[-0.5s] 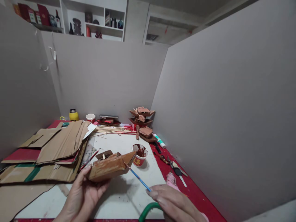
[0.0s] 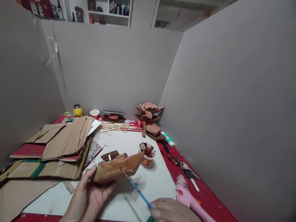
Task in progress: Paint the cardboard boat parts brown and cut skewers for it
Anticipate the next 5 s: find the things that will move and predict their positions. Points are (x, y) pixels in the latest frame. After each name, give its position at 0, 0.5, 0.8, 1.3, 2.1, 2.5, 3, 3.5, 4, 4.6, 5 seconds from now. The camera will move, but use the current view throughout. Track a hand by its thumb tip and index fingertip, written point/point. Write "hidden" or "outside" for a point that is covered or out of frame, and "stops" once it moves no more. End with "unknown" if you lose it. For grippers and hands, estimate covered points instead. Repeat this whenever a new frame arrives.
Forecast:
brown cardboard boat: (117, 167) (115, 164) (112, 161) (112, 161) (110, 162) (110, 162) (110, 162) (112, 165) (114, 168) (112, 164) (111, 165)
thin blue paintbrush: (152, 196) (149, 197) (138, 214) outside (155, 211) (157, 193) (161, 186) (148, 202) (138, 198) (165, 192) (158, 153)
left hand: (99, 167)/(101, 160) (99, 163)/(102, 158) (95, 162)/(99, 155) (94, 162)/(100, 156) (93, 161)/(99, 156) (95, 161)/(100, 157) (94, 161)/(100, 157) (97, 163)/(102, 159) (98, 169)/(102, 164) (95, 166)/(97, 161) (95, 165)/(101, 160)

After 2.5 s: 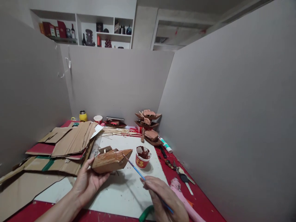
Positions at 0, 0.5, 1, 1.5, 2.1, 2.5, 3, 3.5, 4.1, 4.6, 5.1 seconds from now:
brown cardboard boat: (111, 160) (110, 160) (112, 163) (114, 165) (112, 162) (111, 163) (113, 162) (115, 165) (111, 146) (116, 158) (116, 159)
thin blue paintbrush: (146, 181) (150, 177) (138, 187) (130, 184) (151, 180) (151, 153) (156, 149) (161, 151) (174, 151) (170, 160) (157, 164)
left hand: (98, 157)/(102, 156) (97, 158)/(102, 156) (99, 160)/(104, 158) (100, 164)/(103, 161) (98, 161)/(99, 158) (98, 160)/(103, 158) (98, 159)/(100, 155) (104, 171)/(96, 153) (99, 145)/(102, 142) (107, 157)/(112, 159) (107, 159)/(113, 160)
right hand: (152, 192)/(146, 184) (154, 187)/(148, 179) (147, 197)/(139, 187) (141, 201)/(132, 187) (155, 185)/(147, 177) (153, 149)/(152, 154) (158, 148)/(155, 148) (163, 153)/(160, 151) (182, 151)/(174, 150) (186, 167)/(178, 161) (174, 168)/(167, 165)

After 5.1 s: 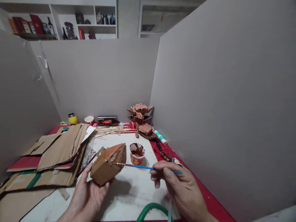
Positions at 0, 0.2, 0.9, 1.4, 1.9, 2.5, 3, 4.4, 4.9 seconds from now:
brown cardboard boat: (108, 163) (108, 164) (107, 163) (108, 165) (109, 165) (106, 165) (108, 167) (110, 168) (110, 169)
thin blue paintbrush: (146, 168) (145, 172) (144, 172) (145, 174) (150, 167) (158, 163) (154, 171) (161, 166) (163, 168)
right hand: (163, 169)/(156, 168) (161, 172)/(154, 171) (160, 176)/(152, 174) (160, 179)/(152, 175) (165, 171)/(157, 168) (173, 167)/(165, 164) (170, 170)/(161, 169) (177, 166)/(168, 164) (177, 165)/(168, 166)

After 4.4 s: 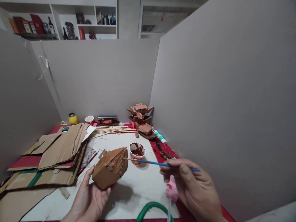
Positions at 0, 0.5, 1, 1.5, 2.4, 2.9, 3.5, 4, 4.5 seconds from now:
brown cardboard boat: (110, 168) (110, 168) (111, 169) (111, 168) (111, 168) (110, 168) (108, 168) (110, 173) (111, 175)
thin blue paintbrush: (161, 165) (162, 167) (161, 168) (155, 173) (150, 174) (149, 175) (152, 176) (157, 162) (158, 163)
left hand: (97, 169)/(108, 168) (98, 168)/(107, 167) (98, 169)/(107, 168) (98, 169)/(107, 168) (99, 169)/(107, 167) (98, 169)/(106, 168) (96, 169)/(106, 167) (99, 172)/(112, 172) (102, 172)/(114, 173)
right hand: (177, 165)/(168, 163) (177, 164)/(168, 164) (176, 165)/(167, 165) (169, 168)/(160, 170) (162, 172)/(154, 171) (165, 178)/(156, 175) (168, 171)/(160, 173) (173, 159)/(165, 161) (175, 159)/(167, 161)

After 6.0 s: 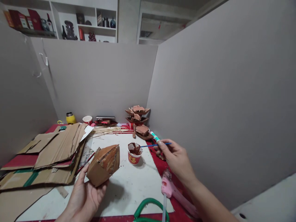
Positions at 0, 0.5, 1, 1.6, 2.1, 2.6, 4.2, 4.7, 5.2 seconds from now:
thin blue paintbrush: (154, 146) (153, 153) (150, 153) (151, 153) (147, 157) (141, 167) (158, 178) (159, 184) (153, 186)
left hand: (94, 168)/(103, 166) (95, 169)/(105, 169) (95, 169)/(107, 169) (95, 170)/(107, 169) (95, 170)/(108, 170) (96, 170)/(109, 169) (95, 169)/(106, 168) stops
right hand: (158, 141)/(157, 144) (171, 144)/(168, 148) (163, 144)/(160, 148) (167, 148)/(163, 150) (162, 149)/(159, 152) (154, 153)/(151, 160) (177, 189)/(172, 183) (177, 193)/(168, 186) (170, 196)/(159, 188)

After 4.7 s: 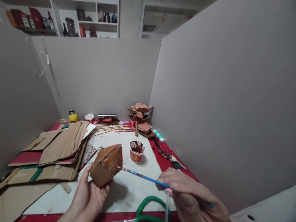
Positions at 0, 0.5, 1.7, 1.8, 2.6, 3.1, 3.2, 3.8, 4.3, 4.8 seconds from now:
thin blue paintbrush: (161, 184) (154, 186) (164, 173) (161, 178) (155, 184) (144, 188) (142, 189) (144, 188) (148, 188) (135, 177)
right hand: (179, 193)/(170, 187) (172, 196)/(161, 188) (178, 185)/(167, 178) (176, 189)/(165, 182) (169, 206)/(162, 194) unknown

